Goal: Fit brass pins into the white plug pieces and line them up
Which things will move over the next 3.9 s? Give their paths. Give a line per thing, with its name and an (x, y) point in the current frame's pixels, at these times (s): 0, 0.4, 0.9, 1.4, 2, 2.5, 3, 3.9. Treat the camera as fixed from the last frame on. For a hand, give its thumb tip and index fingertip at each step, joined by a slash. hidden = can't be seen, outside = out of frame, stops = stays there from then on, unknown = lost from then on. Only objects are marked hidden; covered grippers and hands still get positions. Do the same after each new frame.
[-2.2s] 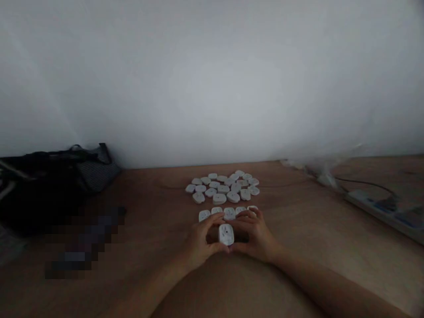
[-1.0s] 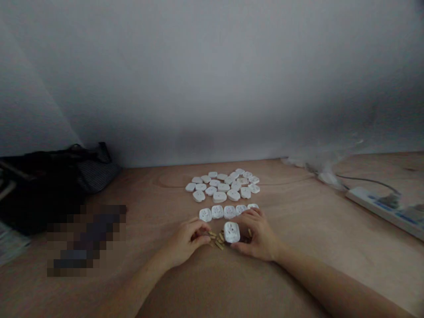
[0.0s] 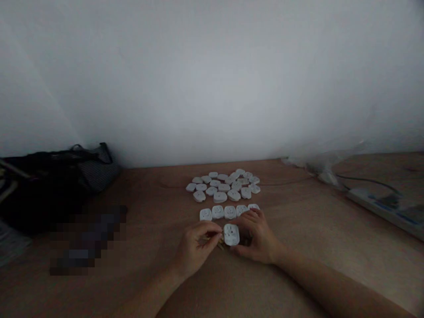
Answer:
white plug piece: (231, 234) (232, 236) (232, 235) (232, 239) stops
brass pin: hidden hidden hidden hidden (216, 237) (217, 231) (228, 236) hidden
left hand: (220, 234)/(222, 235) (224, 237)/(227, 239) (226, 236)/(229, 231) (227, 232)/(227, 228) (211, 240)/(214, 240) (215, 230)/(216, 229) (227, 234)/(229, 235) (226, 234)/(225, 226)
right hand: (235, 250)/(230, 229) (234, 250)/(230, 232) (232, 252)/(230, 231) (233, 255)/(228, 231) (235, 255)/(231, 231) (233, 257)/(230, 233) (230, 262)/(227, 234) (231, 257)/(228, 233)

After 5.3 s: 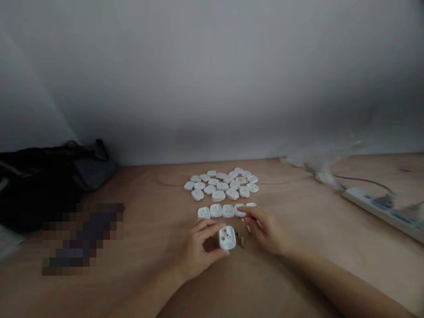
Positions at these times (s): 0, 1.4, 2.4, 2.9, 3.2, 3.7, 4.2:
white plug piece: (227, 238) (225, 238) (224, 237) (191, 218) stops
white plug piece: (204, 213) (204, 213) (204, 213) (204, 213) (205, 209) (241, 228) (236, 236)
left hand: (229, 253)/(228, 226) (233, 253)/(230, 229) (222, 248)/(229, 222) (194, 227)/(195, 210) (194, 225)/(195, 208) (205, 231)/(208, 223) (210, 233)/(209, 234)
right hand: (248, 219)/(239, 215) (231, 242)/(230, 239) (233, 255)/(228, 226) (207, 225)/(204, 205) (207, 215)/(202, 199) (246, 236)/(235, 214) (237, 253)/(229, 225)

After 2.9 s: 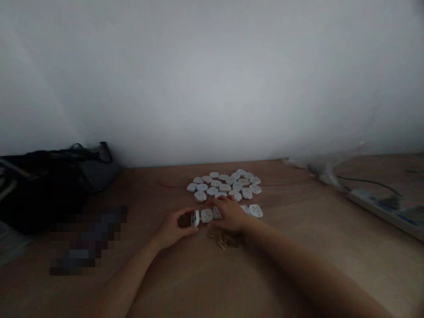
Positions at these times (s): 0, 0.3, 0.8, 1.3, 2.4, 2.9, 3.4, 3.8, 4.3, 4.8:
white plug piece: (207, 216) (209, 211) (246, 229) (240, 238) (234, 237) (236, 239) (239, 236) (238, 237) (237, 239) (236, 244)
brass pin: hidden hidden hidden hidden hidden hidden hidden (221, 231) (229, 232) (232, 236)
left hand: (198, 229)/(199, 211) (198, 227)/(199, 210) (209, 233)/(212, 224) (214, 235)/(213, 236) (223, 240)/(230, 243) (225, 243)/(239, 237) (211, 237)/(216, 238) (217, 230)/(220, 234) (226, 233)/(230, 231) (229, 237)/(234, 235)
right hand: (211, 227)/(207, 207) (210, 217)/(206, 201) (251, 238)/(239, 216) (242, 255)/(234, 227) (234, 253)/(228, 229) (233, 255)/(228, 230) (238, 251)/(234, 228) (238, 253)/(233, 229) (237, 256)/(231, 229) (234, 264)/(230, 234)

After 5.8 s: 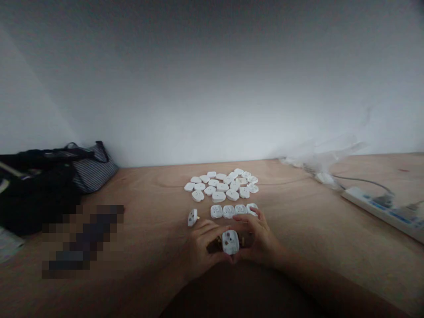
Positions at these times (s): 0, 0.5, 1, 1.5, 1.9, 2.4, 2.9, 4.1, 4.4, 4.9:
white plug piece: (231, 242) (228, 241) (227, 239) (228, 242) (232, 245) (232, 242) (214, 211) (204, 214) stops
white plug piece: (217, 211) (217, 211) (217, 211) (217, 211) (217, 211) (217, 211) (217, 211) (232, 220) (241, 232) (241, 235)
brass pin: hidden (248, 229) (237, 237) (234, 241) hidden hidden hidden hidden hidden hidden
left hand: (236, 264)/(234, 229) (232, 258)/(227, 230) (231, 253)/(226, 230) (235, 254)/(231, 233) (236, 260)/(234, 234) (234, 261)/(231, 231) (200, 226)/(197, 199) (218, 243)/(221, 241) (222, 242)/(225, 246) (215, 246)/(216, 243)
right hand: (232, 263)/(233, 219) (248, 231)/(255, 233) (240, 239)/(243, 242) (239, 246)/(241, 247) (233, 248)/(233, 232) (233, 264)/(230, 237) (217, 221)/(216, 206) (230, 230)/(231, 212) (241, 243)/(238, 224) (241, 247)/(237, 226)

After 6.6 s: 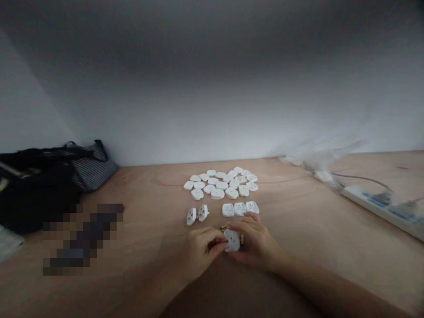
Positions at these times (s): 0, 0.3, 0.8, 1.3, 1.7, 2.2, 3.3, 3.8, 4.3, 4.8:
white plug piece: (232, 240) (230, 243) (232, 239) (238, 228) (235, 234) (232, 243) (231, 241) (224, 234) (227, 239) (227, 238)
left hand: (227, 244)/(226, 244) (228, 244)/(227, 236) (225, 234)/(227, 234) (217, 238)/(222, 239) (214, 228)/(216, 231) (220, 238)/(228, 238) (233, 267)/(229, 229) (227, 249)/(223, 223) (228, 255)/(225, 226) (229, 250)/(225, 228)
right hand: (232, 253)/(227, 228) (231, 259)/(227, 229) (232, 256)/(229, 229) (239, 242)/(237, 220) (236, 250)/(232, 226) (233, 262)/(226, 232) (232, 263)/(230, 218) (240, 256)/(245, 239) (248, 237)/(251, 238) (239, 239)/(242, 239)

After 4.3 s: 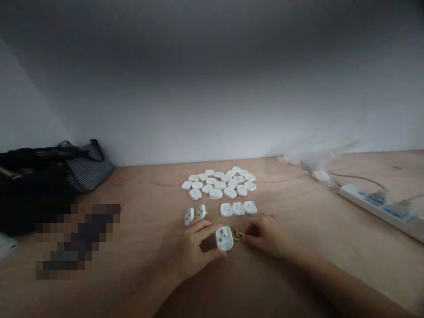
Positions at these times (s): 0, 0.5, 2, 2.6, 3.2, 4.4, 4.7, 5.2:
white plug piece: (225, 238) (225, 238) (227, 211) (212, 210) stops
white plug piece: (226, 209) (226, 209) (226, 209) (226, 209) (229, 210) (230, 239) stops
brass pin: hidden hidden hidden hidden (222, 232) (227, 239) (228, 239) hidden
left hand: (227, 255)/(223, 226) (227, 250)/(223, 227) (223, 256)/(216, 246) (221, 255)/(213, 254) (218, 238)/(226, 236) (227, 239)/(232, 239) (227, 241)/(232, 239) (227, 233)/(227, 232)
right hand: (246, 236)/(249, 238) (237, 238)/(240, 239) (228, 222)/(228, 208) (218, 219)/(219, 200) (229, 220)/(230, 205) (228, 259)/(226, 233) (228, 257)/(228, 233) (228, 258)/(226, 230)

